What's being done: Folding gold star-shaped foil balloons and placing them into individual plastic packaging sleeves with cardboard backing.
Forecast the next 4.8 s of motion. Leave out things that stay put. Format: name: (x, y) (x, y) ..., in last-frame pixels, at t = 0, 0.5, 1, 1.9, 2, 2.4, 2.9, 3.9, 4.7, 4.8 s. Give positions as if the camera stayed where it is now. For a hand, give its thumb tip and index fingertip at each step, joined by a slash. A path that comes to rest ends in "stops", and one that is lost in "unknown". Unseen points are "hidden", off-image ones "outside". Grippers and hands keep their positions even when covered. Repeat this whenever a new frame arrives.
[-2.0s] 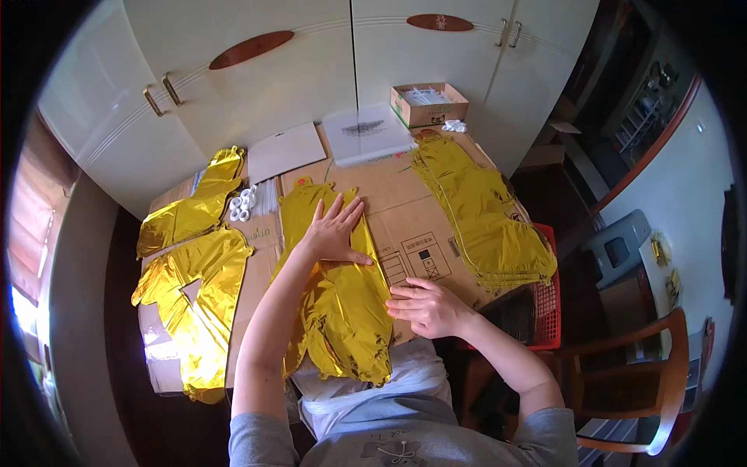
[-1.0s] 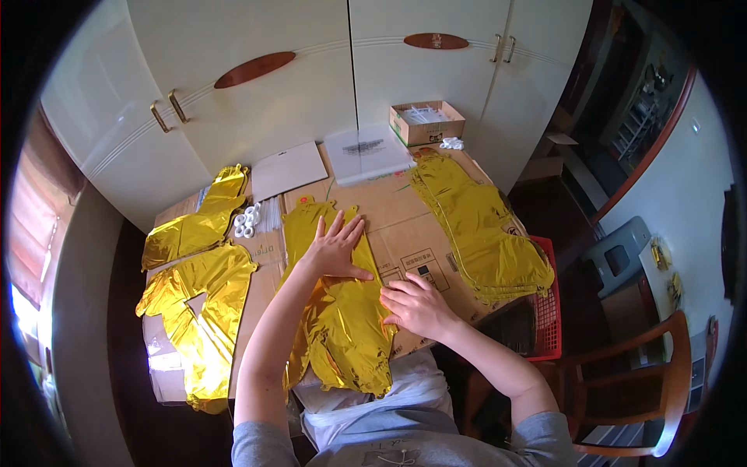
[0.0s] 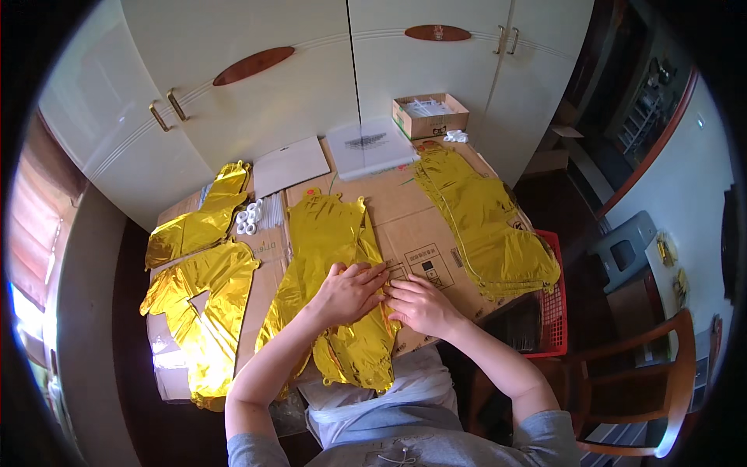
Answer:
left hand: (381, 297)/(385, 272) (381, 264)/(382, 239) (379, 285)/(377, 251) (379, 250)/(378, 216) (379, 249)/(377, 213) (382, 265)/(378, 222) (385, 286)/(377, 223) (372, 264)/(372, 234) (382, 255)/(378, 217) (382, 255)/(377, 212)
right hand: (392, 319)/(386, 300) (391, 318)/(387, 300) (391, 317)/(387, 299) (391, 318)/(388, 301) (390, 318)/(388, 301) (390, 318)/(389, 300) (401, 327)/(394, 313) (380, 306)/(379, 274) stops

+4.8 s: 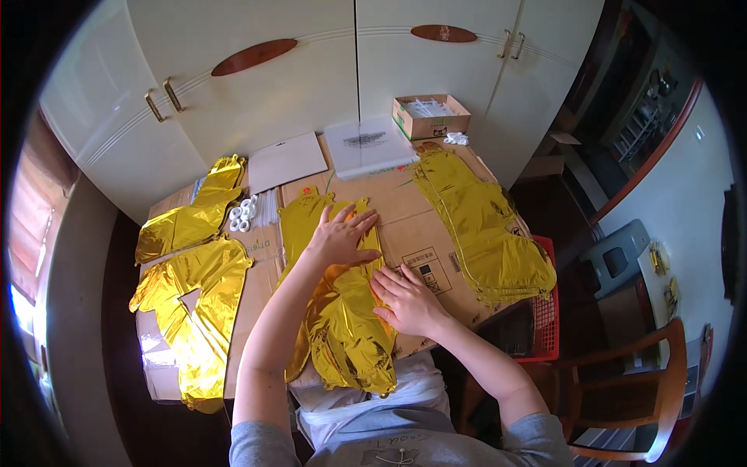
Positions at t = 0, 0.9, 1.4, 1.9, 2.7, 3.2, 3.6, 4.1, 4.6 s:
left hand: (378, 257)/(374, 213) (378, 231)/(370, 201) (385, 300)/(384, 259) (397, 273)/(377, 223) (371, 226)/(350, 195) (320, 302)/(294, 261) (326, 298)/(301, 258) (341, 290)/(318, 250) (317, 308)/(287, 272)
right hand: (376, 310)/(375, 282) (397, 344)/(389, 324) (398, 344)/(388, 325) (399, 344)/(390, 326) (411, 338)/(402, 321) (367, 251)/(376, 225) (360, 242)/(365, 216) (372, 246)/(379, 216) (376, 255)/(381, 221)

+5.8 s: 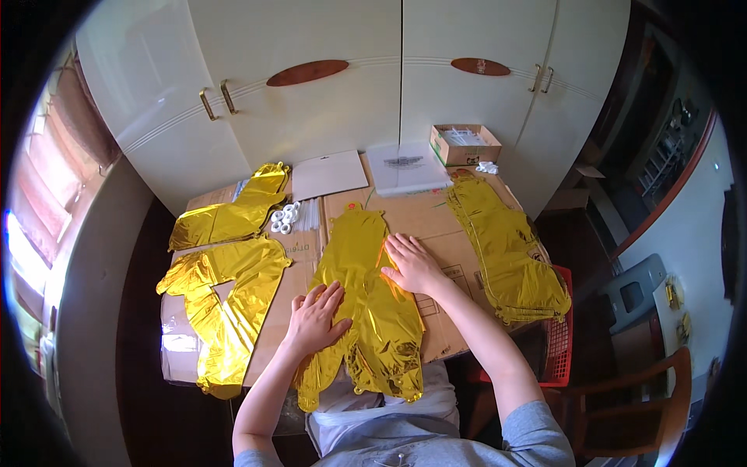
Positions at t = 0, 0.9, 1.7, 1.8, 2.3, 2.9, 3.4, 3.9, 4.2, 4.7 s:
gold foil balloon: (363, 298) (366, 299) (363, 302) (360, 302) (363, 302) (361, 302) (361, 302) (362, 304) (378, 299) (381, 298)
right hand: (383, 269)/(388, 240) (396, 312)/(396, 274) unknown

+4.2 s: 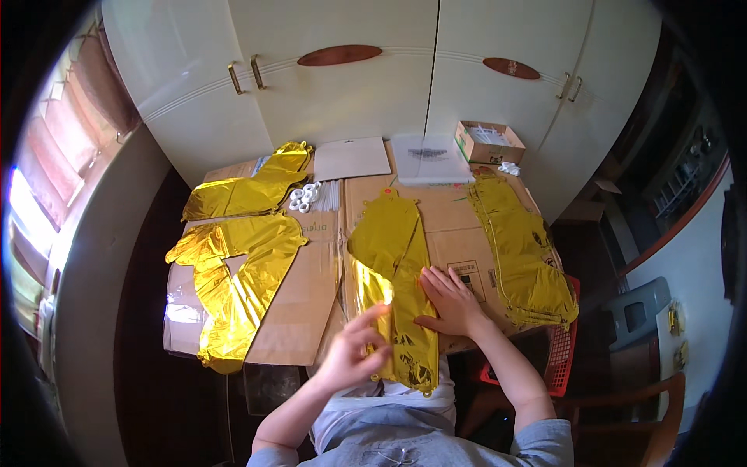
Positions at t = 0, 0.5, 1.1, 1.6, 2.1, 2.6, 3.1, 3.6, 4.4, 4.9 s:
left hand: (386, 352)/(382, 350) (415, 356)/(409, 349) (369, 280)/(364, 243) (373, 283)/(370, 245) (379, 310)/(379, 265) (378, 322)/(380, 271) unknown
right hand: (417, 319)/(425, 276) (408, 299)/(410, 278) (414, 304)/(405, 298) (416, 304)/(407, 299) (417, 303)/(407, 298) (417, 303)/(405, 299) (375, 393)/(360, 364) (395, 385)/(391, 377) (406, 385)/(405, 379) (447, 379)/(444, 378)

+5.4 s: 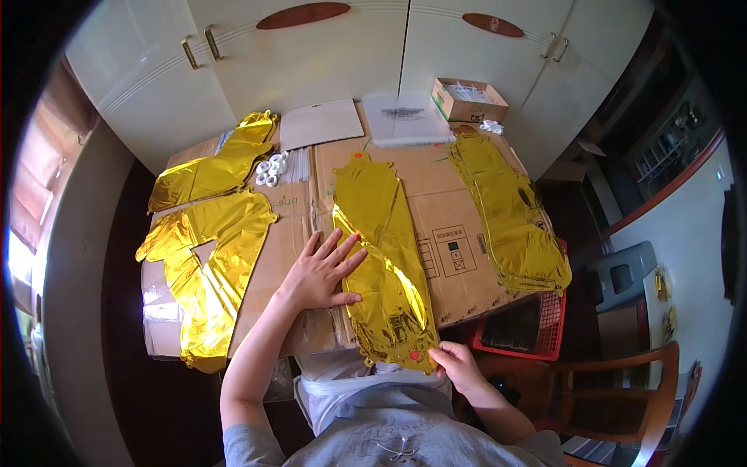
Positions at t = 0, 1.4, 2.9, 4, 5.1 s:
left hand: (361, 301)/(363, 249) (361, 299)/(363, 249) (361, 297)/(360, 245) (355, 268)/(348, 216) (353, 271)/(336, 206)
right hand: (430, 348)/(431, 362) (431, 353)/(434, 365) (387, 283)/(375, 267) (391, 276)/(384, 269) (371, 300)/(358, 283)

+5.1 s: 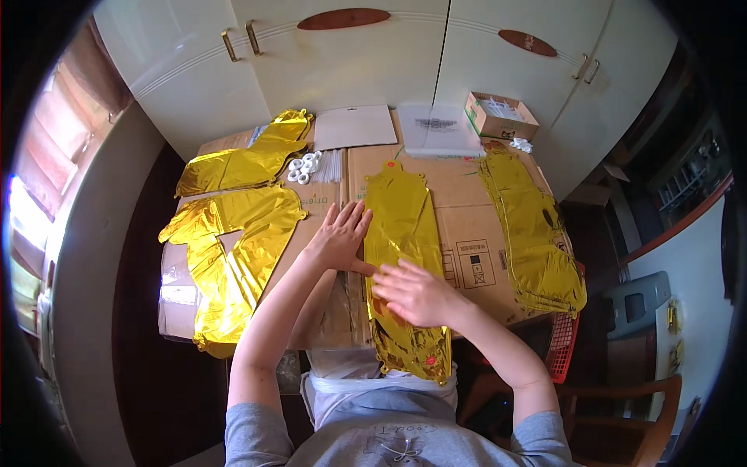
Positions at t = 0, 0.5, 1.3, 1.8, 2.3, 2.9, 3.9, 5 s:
right hand: (390, 304)/(380, 287) (384, 323)/(366, 309) (383, 338)/(363, 325) (381, 338)/(360, 320) (383, 363)/(366, 339) (397, 317)/(388, 288) (410, 319)/(398, 293) (411, 320)/(397, 300)

